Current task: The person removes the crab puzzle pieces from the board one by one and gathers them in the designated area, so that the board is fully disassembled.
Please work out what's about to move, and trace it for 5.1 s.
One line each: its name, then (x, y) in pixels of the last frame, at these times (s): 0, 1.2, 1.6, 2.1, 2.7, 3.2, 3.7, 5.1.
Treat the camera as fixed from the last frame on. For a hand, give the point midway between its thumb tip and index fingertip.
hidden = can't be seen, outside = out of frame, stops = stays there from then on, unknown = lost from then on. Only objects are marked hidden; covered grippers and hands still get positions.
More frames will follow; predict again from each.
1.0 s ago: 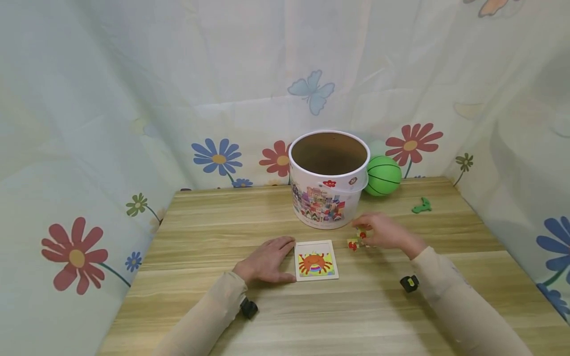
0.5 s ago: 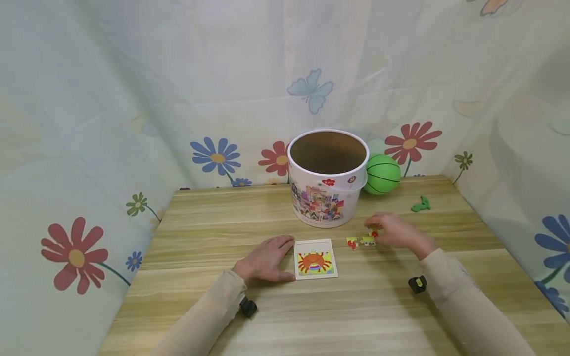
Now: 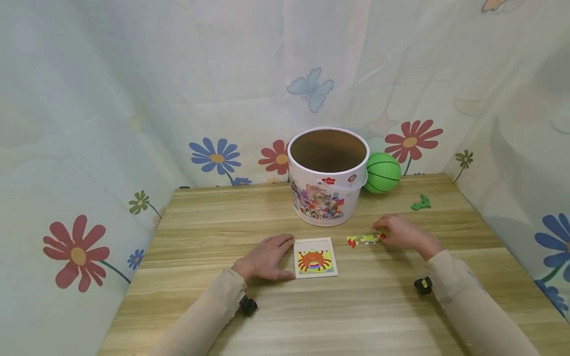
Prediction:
right hand: (370, 232) (373, 237) (372, 237) (372, 237) (367, 235) (357, 233) (342, 234) (303, 240)

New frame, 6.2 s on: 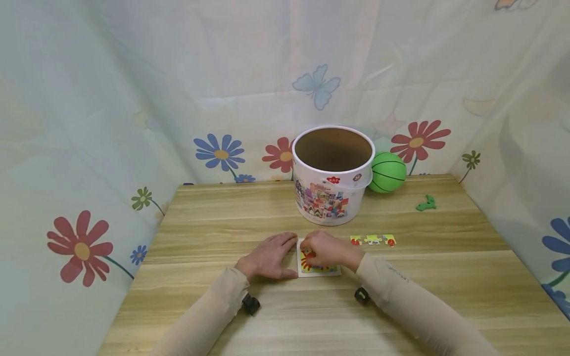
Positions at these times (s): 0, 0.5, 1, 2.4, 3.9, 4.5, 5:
puzzle piece with crab's left legs: (305, 257) (305, 257) (305, 257) (306, 255) (314, 248) (322, 246) (330, 247)
right hand: (298, 255) (299, 256) (298, 256) (297, 253) (302, 250) (310, 248) (318, 248)

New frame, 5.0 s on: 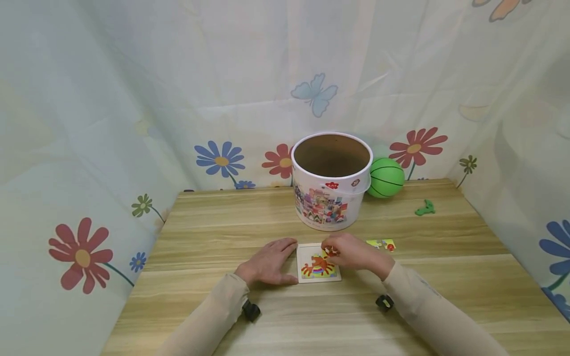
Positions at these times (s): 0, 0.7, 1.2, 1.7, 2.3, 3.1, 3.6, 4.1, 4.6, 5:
puzzle piece with crab's left legs: (330, 251) (340, 255) (347, 258) (356, 262) (361, 265) (361, 266) (359, 266) hidden hidden hidden
right hand: (318, 252) (329, 255) (337, 257) (344, 262) (350, 266) (351, 268) (351, 267) (341, 258) (326, 256) (315, 257)

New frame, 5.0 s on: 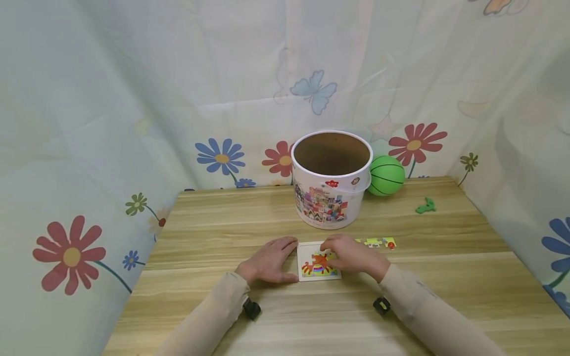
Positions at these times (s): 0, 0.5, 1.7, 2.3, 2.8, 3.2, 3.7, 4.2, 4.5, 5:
puzzle piece with orange crab face: (317, 259) (317, 259) (319, 258) (319, 257) (320, 257) (326, 252) (346, 241) (357, 242) (365, 246) (373, 255)
right hand: (315, 255) (310, 259) (308, 259) (307, 257) (309, 257) (317, 251) (334, 242) (346, 243) (354, 247) (363, 253)

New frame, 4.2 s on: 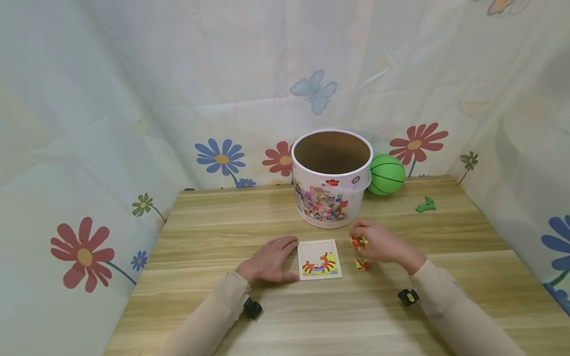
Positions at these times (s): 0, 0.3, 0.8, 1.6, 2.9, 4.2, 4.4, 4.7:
puzzle piece with orange crab face: (358, 241) (366, 245) (373, 254) (380, 262) (379, 263) stops
right hand: (347, 242) (355, 246) (364, 253) (372, 262) (368, 261) (340, 244) (336, 243) (330, 243)

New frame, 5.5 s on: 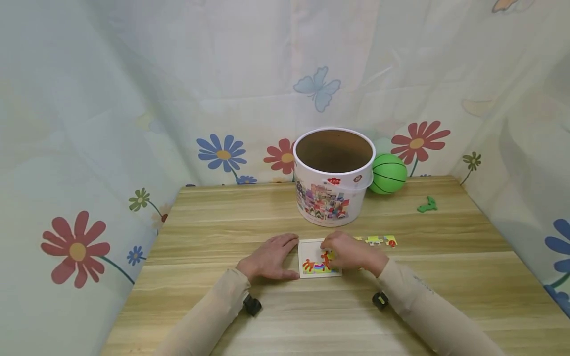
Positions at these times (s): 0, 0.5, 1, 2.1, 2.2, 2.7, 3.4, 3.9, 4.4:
puzzle piece with crab's right legs: (328, 255) (328, 255) (329, 255) (330, 251) (330, 251) (331, 250) (337, 248) (346, 247) (358, 246)
right hand: (318, 255) (317, 258) (317, 257) (319, 252) (318, 252) (318, 251) (325, 249) (333, 247) (345, 246)

